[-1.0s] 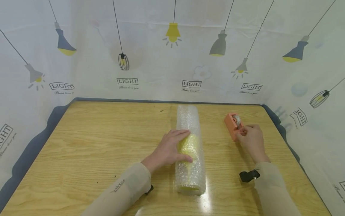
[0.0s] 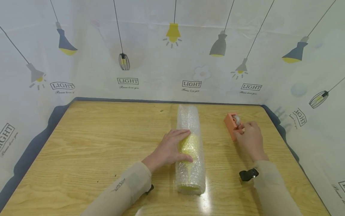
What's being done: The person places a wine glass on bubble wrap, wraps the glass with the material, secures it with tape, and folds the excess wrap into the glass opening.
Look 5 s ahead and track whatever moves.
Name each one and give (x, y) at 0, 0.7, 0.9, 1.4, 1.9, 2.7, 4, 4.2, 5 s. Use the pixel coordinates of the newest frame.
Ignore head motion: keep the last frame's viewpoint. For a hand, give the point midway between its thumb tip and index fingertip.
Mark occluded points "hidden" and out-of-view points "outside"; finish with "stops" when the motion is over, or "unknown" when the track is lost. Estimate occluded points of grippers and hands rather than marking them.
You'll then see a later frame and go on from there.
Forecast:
strip of clear tape: hidden hidden hidden (241, 127) (242, 130) (242, 133) (242, 138) stops
right hand: (235, 130) (238, 126) (238, 126) (238, 128) (241, 130) (240, 132) (238, 140) (239, 140) (241, 138)

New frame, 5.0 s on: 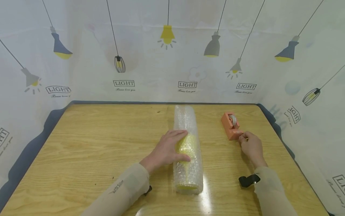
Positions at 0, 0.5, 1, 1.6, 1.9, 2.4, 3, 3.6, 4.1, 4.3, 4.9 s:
strip of clear tape: (240, 136) (241, 137) (242, 137) (238, 140) (233, 141) (225, 143) (213, 144) (199, 144) (190, 143) (188, 143) (185, 144)
right hand: (238, 137) (239, 137) (241, 139) (236, 141) (231, 142) (223, 143) (213, 145) (201, 146) (193, 145) (192, 144) (190, 144)

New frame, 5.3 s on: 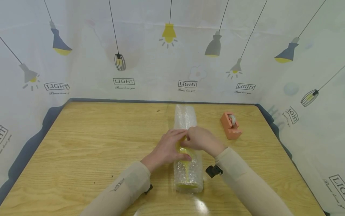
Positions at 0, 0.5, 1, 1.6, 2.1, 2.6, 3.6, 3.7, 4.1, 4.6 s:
yellow glass in bubble wrap: (188, 149) (188, 149) (188, 149) (187, 149) (187, 150) (187, 150) (186, 149) (187, 149) (186, 148) (183, 140)
left hand: (190, 143) (190, 142) (189, 142) (189, 142) (189, 143) (188, 141) (184, 143) (183, 143) (184, 143) (179, 130)
right hand: (187, 143) (187, 143) (190, 143) (195, 143) (198, 145) (194, 142) (192, 142) (191, 142) (190, 141) (188, 134)

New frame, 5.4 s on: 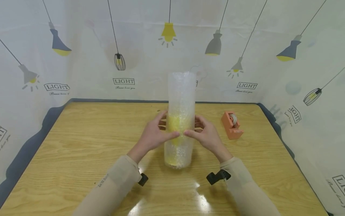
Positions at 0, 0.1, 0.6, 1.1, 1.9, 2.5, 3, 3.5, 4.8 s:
left hand: (176, 120) (176, 119) (174, 119) (175, 118) (176, 123) (176, 121) (173, 119) (173, 120) (172, 112)

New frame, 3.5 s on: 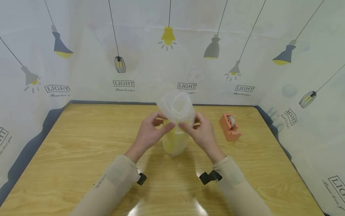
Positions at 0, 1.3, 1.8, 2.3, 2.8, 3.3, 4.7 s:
left hand: (172, 121) (171, 114) (171, 114) (171, 121) (172, 124) (172, 125) (171, 121)

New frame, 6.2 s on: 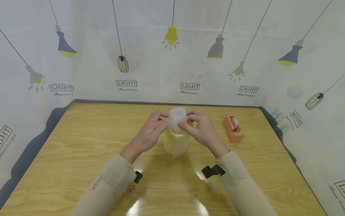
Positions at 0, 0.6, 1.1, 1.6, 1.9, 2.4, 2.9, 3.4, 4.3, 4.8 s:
left hand: (170, 124) (174, 124) (175, 117) (175, 123) (175, 125) (175, 128) (173, 134) (174, 134) (175, 135) (174, 132)
right hand: (180, 123) (180, 119) (180, 120) (180, 122) (181, 123) (186, 125) (182, 129) (180, 132) (178, 134) (178, 131)

